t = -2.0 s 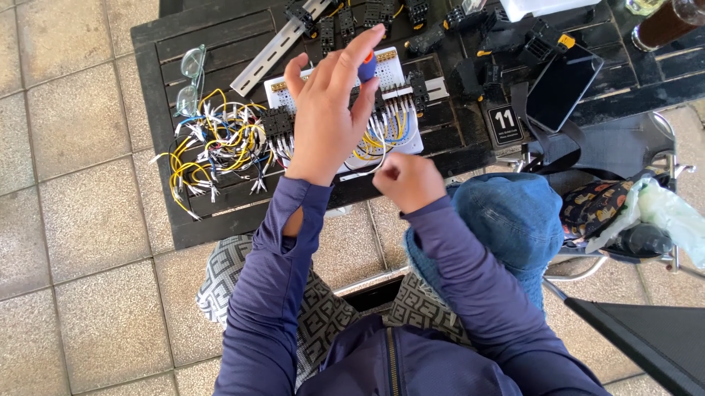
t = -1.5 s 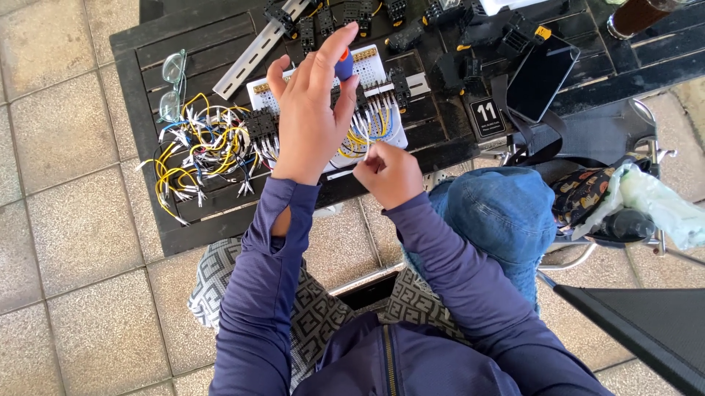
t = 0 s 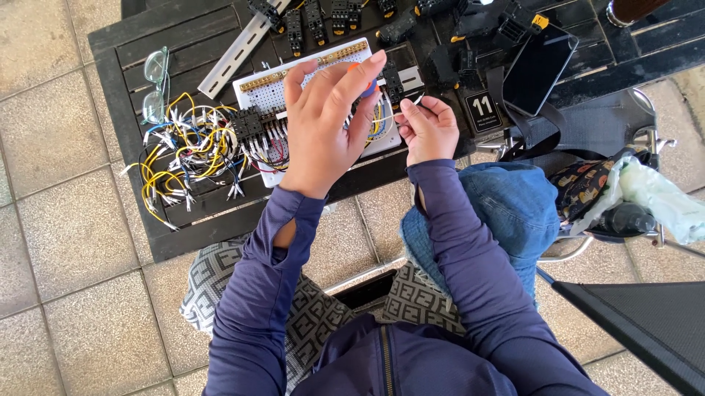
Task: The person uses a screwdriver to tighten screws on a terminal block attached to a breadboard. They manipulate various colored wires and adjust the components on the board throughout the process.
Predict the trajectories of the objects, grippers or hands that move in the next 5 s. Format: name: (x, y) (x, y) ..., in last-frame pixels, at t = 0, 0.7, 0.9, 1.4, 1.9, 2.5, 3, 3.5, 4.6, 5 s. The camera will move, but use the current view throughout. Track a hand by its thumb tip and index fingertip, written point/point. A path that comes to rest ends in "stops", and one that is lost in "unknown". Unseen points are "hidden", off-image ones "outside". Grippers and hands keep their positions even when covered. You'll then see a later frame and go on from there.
orange and blue screwdriver: (367, 88) (379, 93) (377, 93) (376, 93) (382, 81) (400, 54) (409, 50) hidden (420, 51) outside
white breadboard with terminal blocks: (308, 113) (308, 113) (308, 113) (308, 113) (308, 113) (308, 113) (308, 113) (308, 113) (308, 113) (340, 110)
left hand: (371, 86)/(376, 59) (380, 93)/(385, 69) (377, 93)/(383, 68) (378, 91)/(381, 68) (381, 84)/(385, 55) (403, 59)/(414, 22) (444, 40)/outside (417, 40)/outside (414, 45)/(443, 12) (334, 5)/outside
right hand: (406, 102)/(422, 102) (395, 109)/(394, 113) (397, 106)/(393, 112) (397, 105)/(392, 115) (394, 101)/(403, 96) (390, 104)/(399, 89) (392, 107)/(399, 93) (389, 103)/(398, 88) (374, 129)/(401, 89) (375, 122)/(403, 88)

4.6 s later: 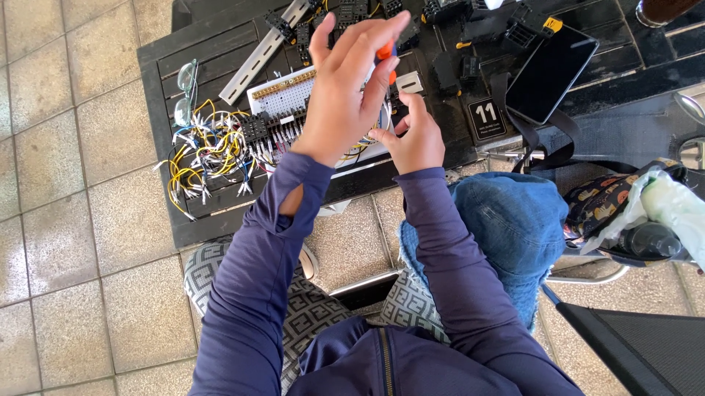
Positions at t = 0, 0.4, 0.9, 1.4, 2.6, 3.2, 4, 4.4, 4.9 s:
orange and blue screwdriver: (389, 62) (318, 17) (242, 187) (290, 216) (248, 215) (213, 223) (257, 229) (296, 234) (292, 222)
white breadboard with terminal blocks: (317, 119) (329, 114) (321, 112) (301, 117) (332, 201) (362, 138) (313, 135) (338, 128) (324, 120)
left hand: (386, 56)/(406, 25) (293, 24)/(266, 7) (198, 171)/(211, 164) (266, 186)/(264, 167) (219, 181)/(223, 163) (170, 189)/(182, 171) (240, 179)/(255, 161) (284, 188)/(287, 166) (278, 178)/(287, 162)
right hand: (374, 135)/(401, 97) (371, 128)/(400, 95) (374, 115)/(399, 110) (369, 113)/(388, 103) (356, 110)/(361, 110) (294, 117)/(296, 111) (368, 64)/(365, 52) (398, 112)/(415, 93) (387, 104)/(415, 70)

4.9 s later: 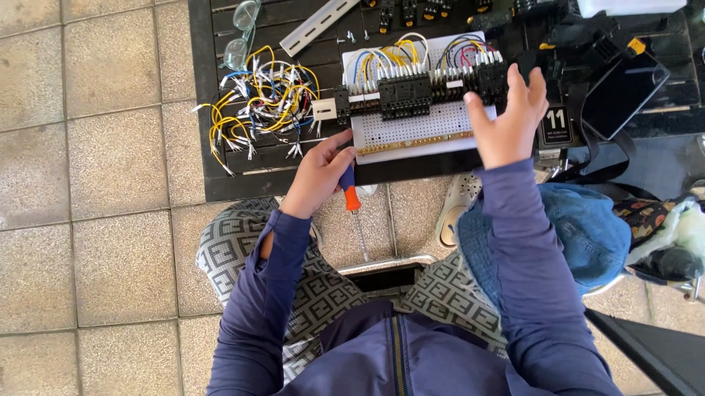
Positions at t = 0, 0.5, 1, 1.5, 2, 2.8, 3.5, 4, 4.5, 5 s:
orange and blue screwdriver: (351, 198) (312, 77) (318, 79) (328, 78) (345, 60) (335, 61) (332, 66) (330, 64) (338, 64) (350, 65)
left hand: (350, 149)/(354, 134) (266, 22)/(284, 39) (290, 37)/(299, 45) (314, 43)/(319, 44) (351, 65)/(357, 2) (357, 54)/(342, 26) (358, 55)/(339, 36) (344, 74)/(337, 16) (355, 66)/(345, 22) (355, 77)/(362, 24)
right hand: (473, 94)/(511, 64) (367, 131)/(366, 79) (346, 132)/(342, 86) (362, 120)/(355, 88) (365, 111)/(363, 96) (366, 112)/(364, 95) (366, 113)/(358, 93) (368, 110)/(370, 80) (366, 111)/(368, 82) (363, 108)/(362, 88)

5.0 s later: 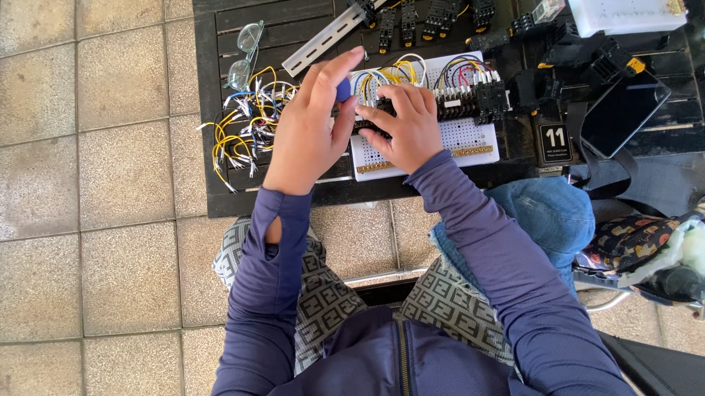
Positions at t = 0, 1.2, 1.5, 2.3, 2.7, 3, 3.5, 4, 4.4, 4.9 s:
orange and blue screwdriver: (344, 90) (344, 99) (347, 94) (321, 90) (332, 87) (357, 90) (355, 93) (354, 96) (353, 98) (379, 145)
clear-framed eyeglasses: (245, 56) (245, 56) (245, 56) (245, 56) (245, 56) (245, 56) (245, 56) (253, 65) outside (442, 135)
left hand: (350, 100)/(354, 53) (335, 105)/(344, 28) (345, 102)/(344, 36) (337, 79)/(319, 47) (353, 85)/(343, 47) (362, 99)/(368, 48) (361, 103)/(358, 79) (358, 82)/(336, 70) (373, 83)/(350, 72) (411, 136)/(427, 91)
right hand: (360, 126)/(360, 107) (351, 116)/(354, 115) (355, 115)/(355, 118) (377, 103)/(372, 93) (360, 116)/(359, 114) (368, 121)/(371, 117) (325, 46)/(309, 32) (275, 56)/(262, 55) outside (469, 130)/(457, 122)

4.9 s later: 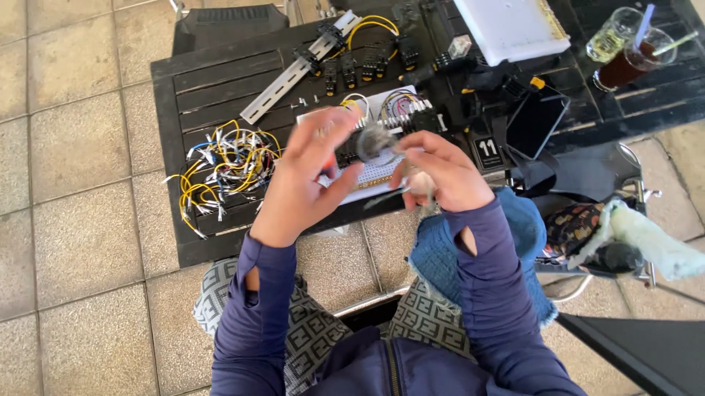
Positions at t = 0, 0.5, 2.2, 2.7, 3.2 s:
orange and blue screwdriver: (331, 172) (323, 177) (310, 346) (279, 302) (231, 234)
clear-framed eyeglasses: (386, 156) (400, 184) hidden hidden hidden
left hand: (358, 160)/(361, 122) (347, 161)/(352, 163) (207, 267)/(221, 271) unknown
right hand: (409, 150)/(398, 145) (422, 182)/(416, 198) unknown

